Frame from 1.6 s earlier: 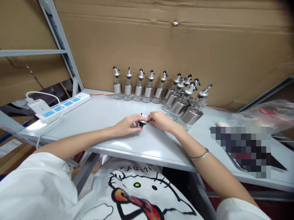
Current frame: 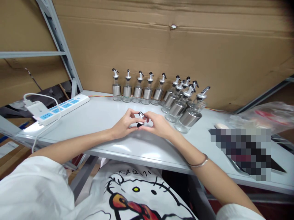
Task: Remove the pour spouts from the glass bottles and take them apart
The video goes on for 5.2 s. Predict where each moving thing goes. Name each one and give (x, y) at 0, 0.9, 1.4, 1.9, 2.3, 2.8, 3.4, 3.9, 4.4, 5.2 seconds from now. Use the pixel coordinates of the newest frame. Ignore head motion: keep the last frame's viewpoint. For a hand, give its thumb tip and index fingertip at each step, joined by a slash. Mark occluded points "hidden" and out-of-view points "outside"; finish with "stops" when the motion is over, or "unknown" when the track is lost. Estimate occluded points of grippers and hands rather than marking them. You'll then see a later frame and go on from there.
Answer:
glass bottle with steel sleeve: (189, 117) (189, 117) (189, 117) (189, 117) (189, 117) (188, 118) (169, 117) (143, 121) (144, 123) (146, 126)
silver and black pour spout: (140, 121) (138, 121) (138, 122) (139, 124) (141, 121) (213, 90) (189, 89) (161, 101) (158, 100) (155, 101)
small black spout lever: (142, 114) (139, 115) (139, 115) (140, 118) (143, 116) (223, 84) (196, 85) (169, 99) (165, 97) (159, 94)
left hand: (140, 128)/(144, 123) (140, 130)/(142, 123) (140, 130)/(142, 124) (141, 133)/(144, 126) (140, 128)/(145, 125) (138, 125)/(143, 118) (140, 129)/(143, 117) (143, 134)/(142, 123) unknown
right hand: (138, 127)/(143, 121) (140, 125)/(143, 125) (141, 125)/(143, 127) (138, 130)/(144, 127) (138, 128)/(144, 126) (207, 87)/(209, 90) (188, 89)/(182, 89) (160, 105)/(157, 99) (156, 105)/(156, 98) (159, 101)/(153, 102)

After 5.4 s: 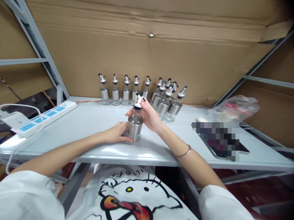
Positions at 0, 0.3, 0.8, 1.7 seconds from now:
glass bottle with steel sleeve: (135, 127) (135, 128) (136, 128) (162, 120)
silver and black pour spout: (138, 103) (138, 103) (138, 107) (171, 102)
left hand: (134, 141)/(130, 133) (134, 141)/(131, 132) (134, 142)/(131, 133) (132, 139)/(136, 130)
right hand: (140, 102)/(137, 104) (139, 105)/(139, 104) (137, 108)/(140, 107) (171, 89)/(176, 91)

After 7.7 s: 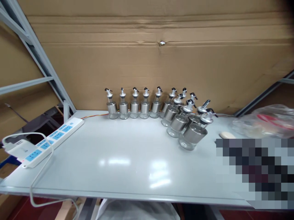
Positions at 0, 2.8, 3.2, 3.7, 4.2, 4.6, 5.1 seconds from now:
glass bottle with steel sleeve: (112, 108) (115, 121) (136, 131) (141, 134) (143, 146) (142, 148) (138, 156)
silver and black pour spout: (109, 94) (112, 104) (137, 111) (145, 113) (144, 118) (143, 119) (144, 129)
small black spout lever: (107, 89) (110, 99) (136, 106) (145, 106) (144, 110) (143, 110) (152, 126)

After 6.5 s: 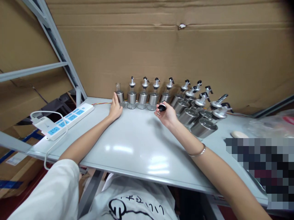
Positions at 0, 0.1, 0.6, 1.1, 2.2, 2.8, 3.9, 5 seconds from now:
silver and black pour spout: (162, 108) (161, 109) (148, 120) (146, 126) stops
small black spout lever: hidden hidden (146, 114) (150, 121) hidden hidden (148, 124) (154, 120)
left hand: (121, 107)/(115, 93) (122, 109)/(118, 95) (143, 128)/(144, 117) (149, 133)/(146, 123) (145, 132)/(142, 130) (146, 134)/(142, 130) stops
right hand: (163, 103)/(162, 105) (162, 103)/(162, 106) (143, 117)/(144, 122) (145, 125)/(145, 120) (149, 130)/(144, 120) (149, 129)/(144, 121) (150, 129)/(150, 128) (161, 120)/(156, 119)

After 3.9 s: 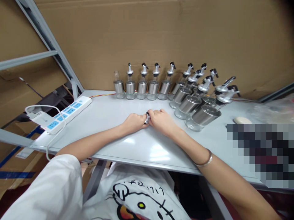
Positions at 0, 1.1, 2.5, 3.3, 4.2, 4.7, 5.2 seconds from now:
silver and black pour spout: (147, 120) (146, 118) (150, 132) (147, 128) (147, 121) stops
small black spout lever: (148, 114) (154, 110) (153, 108) stops
left hand: (148, 124)/(142, 119) (148, 124)/(143, 119) (152, 139)/(145, 133) (153, 129)/(146, 130) (152, 125)/(144, 125) (150, 125)/(145, 121) (150, 125)/(146, 121)
right hand: (151, 118)/(150, 117) (161, 109)/(157, 108) (156, 113)/(154, 111) (150, 121)/(152, 124) (150, 115)/(152, 119) (155, 111)/(162, 119) (159, 114)/(156, 115)

